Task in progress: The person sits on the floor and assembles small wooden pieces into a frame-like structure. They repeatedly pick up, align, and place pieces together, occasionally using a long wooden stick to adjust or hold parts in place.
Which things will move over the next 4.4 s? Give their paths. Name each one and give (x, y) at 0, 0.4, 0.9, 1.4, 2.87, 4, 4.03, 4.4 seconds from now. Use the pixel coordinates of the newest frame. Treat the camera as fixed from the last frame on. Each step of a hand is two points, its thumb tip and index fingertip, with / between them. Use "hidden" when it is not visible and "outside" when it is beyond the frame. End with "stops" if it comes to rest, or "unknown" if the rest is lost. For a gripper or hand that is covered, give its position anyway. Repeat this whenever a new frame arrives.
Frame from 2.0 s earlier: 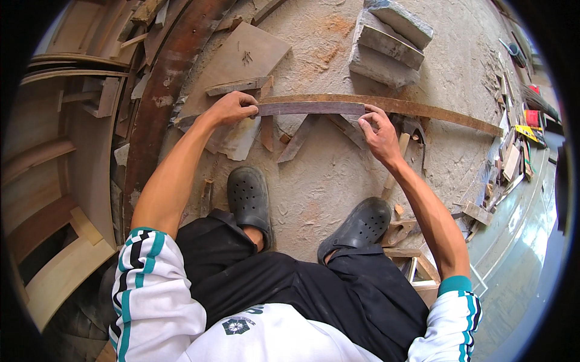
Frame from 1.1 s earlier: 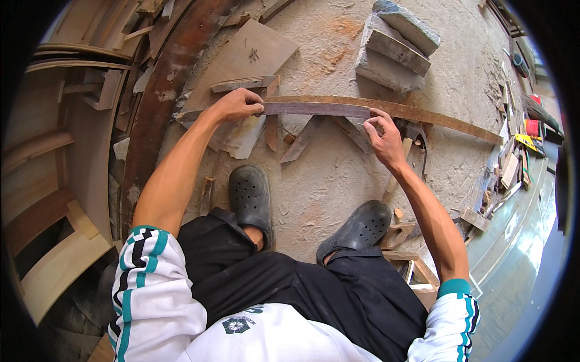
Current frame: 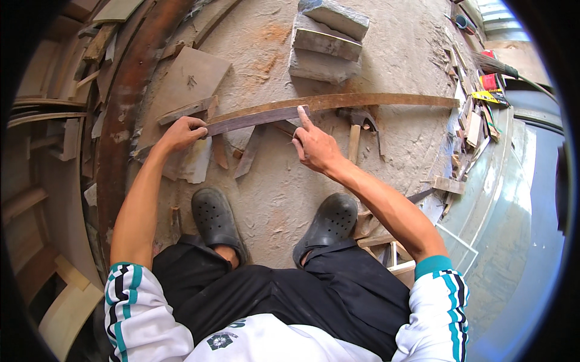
left hand: (204, 131)/(204, 133) (205, 132)/(204, 134) (207, 132)/(207, 133) (207, 132)/(206, 133) (286, 94)/(278, 91) (294, 93)/(279, 103) stops
right hand: (296, 143)/(301, 141) (297, 144)/(303, 144) (300, 145)/(306, 145) (299, 145)/(306, 144) (299, 146)/(305, 144) (312, 112)/(314, 113) stops

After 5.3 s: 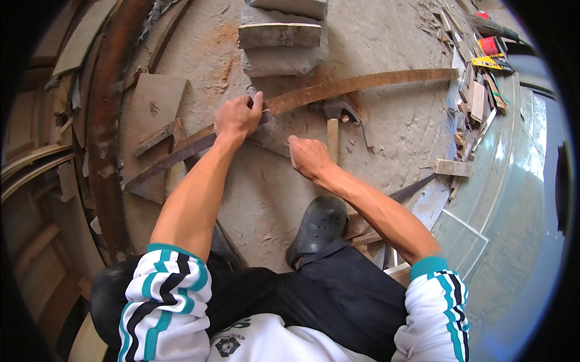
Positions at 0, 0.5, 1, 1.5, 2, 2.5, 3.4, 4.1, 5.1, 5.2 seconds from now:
dark purplish wooden strip: (192, 149) (192, 146) (187, 151) (216, 152) (262, 153) (276, 151) stops
small metal nail: hidden hidden hidden (261, 145) hidden hidden hidden (289, 135) stops
left hand: (261, 94)/(249, 105) (268, 122)/(256, 102) (261, 115)/(251, 98) (239, 40)/(208, 45) (253, 61)/(233, 72) (251, 83)/(239, 81) (264, 103)/(246, 77) stops
right hand: (294, 146)/(296, 145) (297, 122)/(298, 118) (292, 130)/(293, 126) (272, 146)/(273, 144) (265, 170)/(271, 156) (278, 162)/(283, 148) (287, 164)/(290, 149) (277, 162)/(286, 139) stops

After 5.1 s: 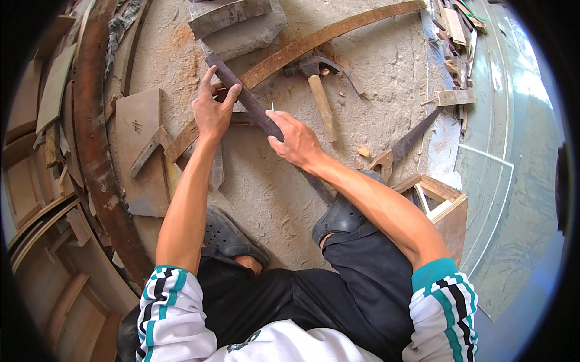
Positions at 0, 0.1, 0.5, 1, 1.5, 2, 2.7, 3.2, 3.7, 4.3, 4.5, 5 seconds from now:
small metal nail: (273, 107) (273, 107) (273, 107) (273, 107) (260, 84) (244, 80) (243, 82) (255, 76) (246, 81) hidden hidden hidden
right hand: (272, 138)/(271, 111) (272, 138)/(271, 111) (272, 138)/(271, 111) (272, 138)/(270, 111) (270, 92)/(267, 90) (250, 82)/(252, 81) (247, 85)/(250, 84) (261, 79)/(260, 78) (252, 85)/(253, 84) (258, 99)/(259, 99) (283, 118)/(284, 116) (248, 85)/(251, 85)

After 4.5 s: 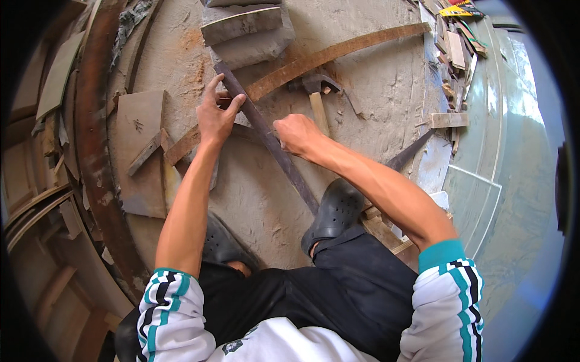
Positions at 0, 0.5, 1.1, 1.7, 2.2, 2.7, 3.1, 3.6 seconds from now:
dark purplish wooden strip: (266, 133) (267, 136) (270, 133) (267, 120) (303, 111) (282, 102) (253, 108) (249, 111)
left hand: (245, 97)/(224, 76) (244, 96)/(223, 76) (245, 95)/(224, 75) (227, 97)/(221, 83) (254, 108)/(241, 91) (239, 99)/(231, 88) (255, 119)/(244, 107) (245, 124)/(238, 107)
right hand: (282, 131)/(284, 129) (252, 96)/(255, 96) (292, 124)/(293, 123) (264, 134)/(278, 118) (318, 52)/(319, 66) (309, 87)/(300, 93) (287, 96)/(284, 99) (342, 66)/(352, 60)

